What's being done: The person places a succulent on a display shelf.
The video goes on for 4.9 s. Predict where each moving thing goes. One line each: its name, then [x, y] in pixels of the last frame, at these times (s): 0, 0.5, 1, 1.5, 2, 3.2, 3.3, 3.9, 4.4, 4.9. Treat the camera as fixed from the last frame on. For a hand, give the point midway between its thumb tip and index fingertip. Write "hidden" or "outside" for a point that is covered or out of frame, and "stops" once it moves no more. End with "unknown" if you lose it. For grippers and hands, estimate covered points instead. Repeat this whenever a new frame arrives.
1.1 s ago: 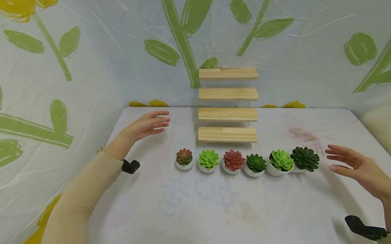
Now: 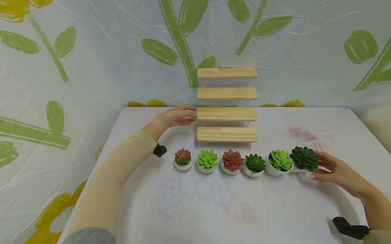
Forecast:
dark green succulent in square white pot: [302, 160] [302, 160] [303, 160] [303, 160] [305, 157] [321, 129] [321, 127] [318, 104] [300, 92] [280, 81]
right hand: [318, 163] [313, 166] [310, 165] [311, 164] [313, 161] [328, 135] [326, 131] [322, 109] [304, 97] [285, 83]

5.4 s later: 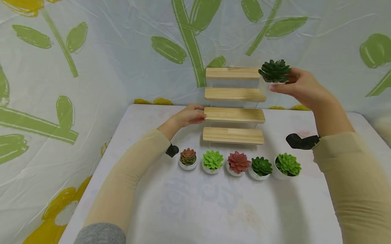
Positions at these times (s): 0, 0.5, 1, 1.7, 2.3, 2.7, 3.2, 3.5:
dark green succulent in square white pot: [273, 76] [255, 68] [241, 66] [237, 63] [234, 61] [232, 60] stops
right hand: [278, 79] [261, 71] [248, 67] [247, 63] [245, 61] stops

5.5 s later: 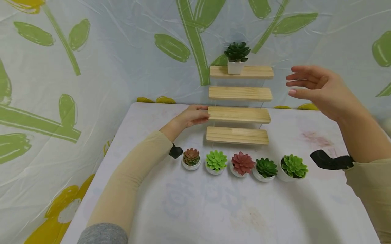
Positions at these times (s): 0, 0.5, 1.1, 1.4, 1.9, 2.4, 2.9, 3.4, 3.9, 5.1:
light green succulent in tall round white pot: [292, 168] [292, 168] [292, 168] [292, 168] [292, 168] [292, 168] [292, 168] [293, 168] [294, 166] [294, 143]
right hand: [297, 82] [312, 103] [320, 132] [321, 143] [313, 157] [308, 165] [302, 167] [299, 169] [301, 165] [301, 142]

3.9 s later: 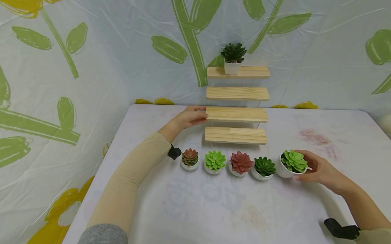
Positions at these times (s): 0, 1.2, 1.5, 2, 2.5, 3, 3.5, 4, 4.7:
light green succulent in tall round white pot: [291, 164] [290, 141] [292, 129] [290, 106] [285, 87] [278, 73] [271, 64] [266, 62] [263, 59]
right hand: [299, 164] [298, 141] [300, 128] [297, 107] [290, 88] [284, 71] [278, 62] [271, 58] [269, 56]

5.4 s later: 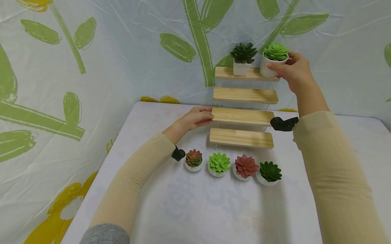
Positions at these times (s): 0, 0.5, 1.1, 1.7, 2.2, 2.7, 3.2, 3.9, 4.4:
right hand: [284, 56] [292, 54] [298, 62] [295, 93] [289, 119] [284, 146] [283, 162] [277, 173] [275, 173]

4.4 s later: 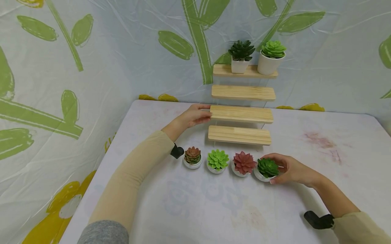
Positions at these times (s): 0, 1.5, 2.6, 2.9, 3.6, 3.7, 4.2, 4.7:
dark green succulent in low round white pot: [266, 169] [270, 154] [262, 127] [258, 117] [249, 97] [249, 95] [241, 88] [237, 85]
right hand: [272, 170] [276, 156] [270, 127] [265, 118] [255, 97] [255, 94] [247, 86] [243, 84]

